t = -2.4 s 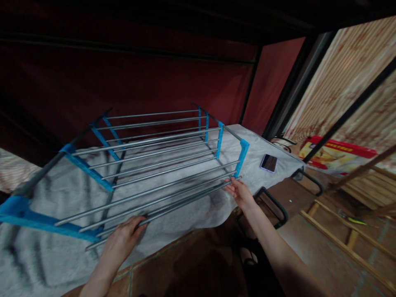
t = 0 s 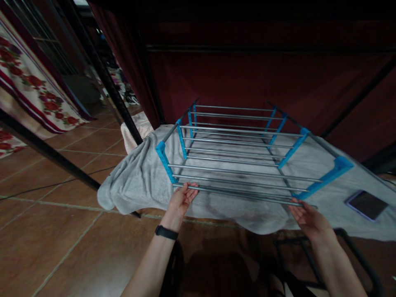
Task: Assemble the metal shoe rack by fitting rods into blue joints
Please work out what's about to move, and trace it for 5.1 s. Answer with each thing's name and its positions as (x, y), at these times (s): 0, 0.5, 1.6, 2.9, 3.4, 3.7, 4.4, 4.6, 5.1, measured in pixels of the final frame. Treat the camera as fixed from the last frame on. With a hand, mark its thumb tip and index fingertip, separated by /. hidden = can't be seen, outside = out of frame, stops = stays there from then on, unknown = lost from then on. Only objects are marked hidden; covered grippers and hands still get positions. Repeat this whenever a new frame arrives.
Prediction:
silver metal rod: (238, 195) (236, 194) (240, 188) (248, 190) (223, 188) (214, 185) (205, 184) (206, 181) (222, 188)
left hand: (189, 184)/(189, 184) (187, 185)/(186, 182) (198, 190)/(199, 185) (201, 188)/(203, 186) (199, 176)/(197, 176) (206, 179)/(202, 177) (212, 182)/(208, 178) (217, 186)/(216, 183) (225, 193)/(226, 189)
right hand: (301, 205)/(300, 201) (296, 206)/(298, 201) (285, 193)/(284, 186) (285, 190)/(278, 190) (277, 203)/(279, 201) (268, 207)/(270, 205) (248, 219)/(250, 218) (240, 218)/(240, 221) (243, 207)/(239, 206)

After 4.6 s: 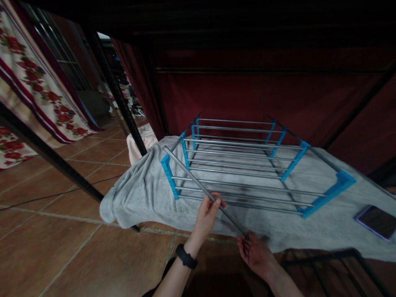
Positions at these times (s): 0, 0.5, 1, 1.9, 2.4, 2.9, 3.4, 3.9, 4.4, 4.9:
silver metal rod: (209, 195) (226, 202) (224, 216) (235, 215) (248, 214) (246, 207) (250, 210) (249, 212) (246, 210) (242, 208)
left hand: (220, 200)/(219, 197) (229, 208)/(230, 204) (234, 219)/(235, 215) (222, 218)/(229, 217) (220, 215)/(225, 214) (202, 204)/(203, 203) (194, 206)/(196, 206) (205, 211)/(210, 211) (196, 205)/(200, 203) (189, 199)/(185, 193)
right hand: (245, 235)/(244, 238) (247, 223)/(243, 221) (272, 215)/(268, 209) (288, 218)/(289, 217) (305, 216)/(306, 216) (312, 215)/(317, 217) (314, 218)/(316, 219) (307, 222)/(308, 218) (304, 221)/(306, 218) (299, 220)/(302, 217)

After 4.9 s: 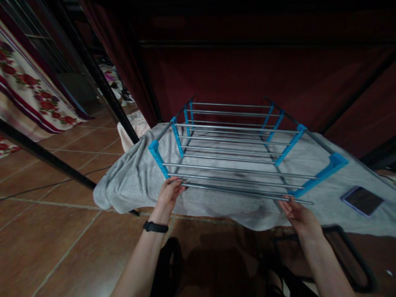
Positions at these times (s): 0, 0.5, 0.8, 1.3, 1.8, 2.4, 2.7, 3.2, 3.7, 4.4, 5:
silver metal rod: (234, 191) (230, 190) (237, 188) (245, 188) (247, 185) (243, 183) (242, 183) (244, 187) (247, 188) (243, 190) (236, 191)
left hand: (181, 184)/(177, 179) (185, 187)/(186, 185) (190, 189)/(191, 185) (197, 191)/(198, 187) (198, 190)/(199, 185) (206, 188)/(207, 188) (212, 187)/(213, 193) (208, 194)/(217, 187) (209, 195)/(217, 190) (206, 194)/(212, 191) (204, 194)/(211, 190)
right hand: (288, 201)/(291, 198) (284, 193)/(287, 193) (288, 189)/(288, 188) (297, 186)/(293, 185) (299, 182)/(296, 178) (296, 181)/(293, 178) (295, 184)/(296, 186) (294, 186)/(296, 188) (295, 184)/(296, 186) (291, 186)/(293, 188) (288, 191)/(288, 189)

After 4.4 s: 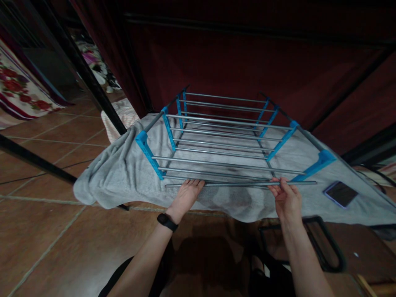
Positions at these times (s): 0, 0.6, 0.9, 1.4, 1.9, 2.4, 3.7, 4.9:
silver metal rod: (235, 185) (228, 186) (226, 187) (223, 187) (224, 188) (222, 188) (216, 187) (224, 190)
right hand: (281, 181)/(283, 184) (278, 186)/(278, 184) (275, 188)/(275, 186) (273, 189)/(273, 187) (271, 190)/(273, 188) (271, 191)/(272, 189) (266, 190)/(268, 189) (273, 193)/(274, 191)

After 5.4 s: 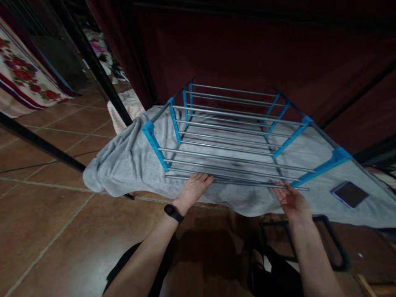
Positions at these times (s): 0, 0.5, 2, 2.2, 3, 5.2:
silver metal rod: (231, 182) (235, 177) (241, 174) (242, 174) (241, 171) (230, 138)
left hand: (207, 184)/(214, 181) (207, 182)/(208, 177) (210, 184)/(211, 180) (210, 184)/(212, 179) (210, 181)/(213, 175) (208, 143)/(218, 134)
right hand: (287, 188)/(287, 185) (303, 174)/(301, 174) (306, 164)/(301, 162) (306, 163)/(301, 160) (306, 160)/(301, 160) unknown

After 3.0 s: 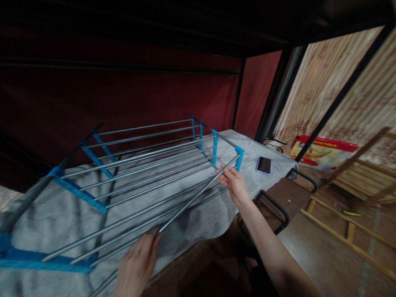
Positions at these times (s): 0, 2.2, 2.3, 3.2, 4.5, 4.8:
silver metal rod: (184, 208) (148, 191) (149, 190) (140, 195) (143, 198) (142, 199)
left hand: (158, 243)/(159, 233) (124, 211)/(133, 193) (122, 212)/(132, 194) outside/(7, 242) outside outside/(5, 236)

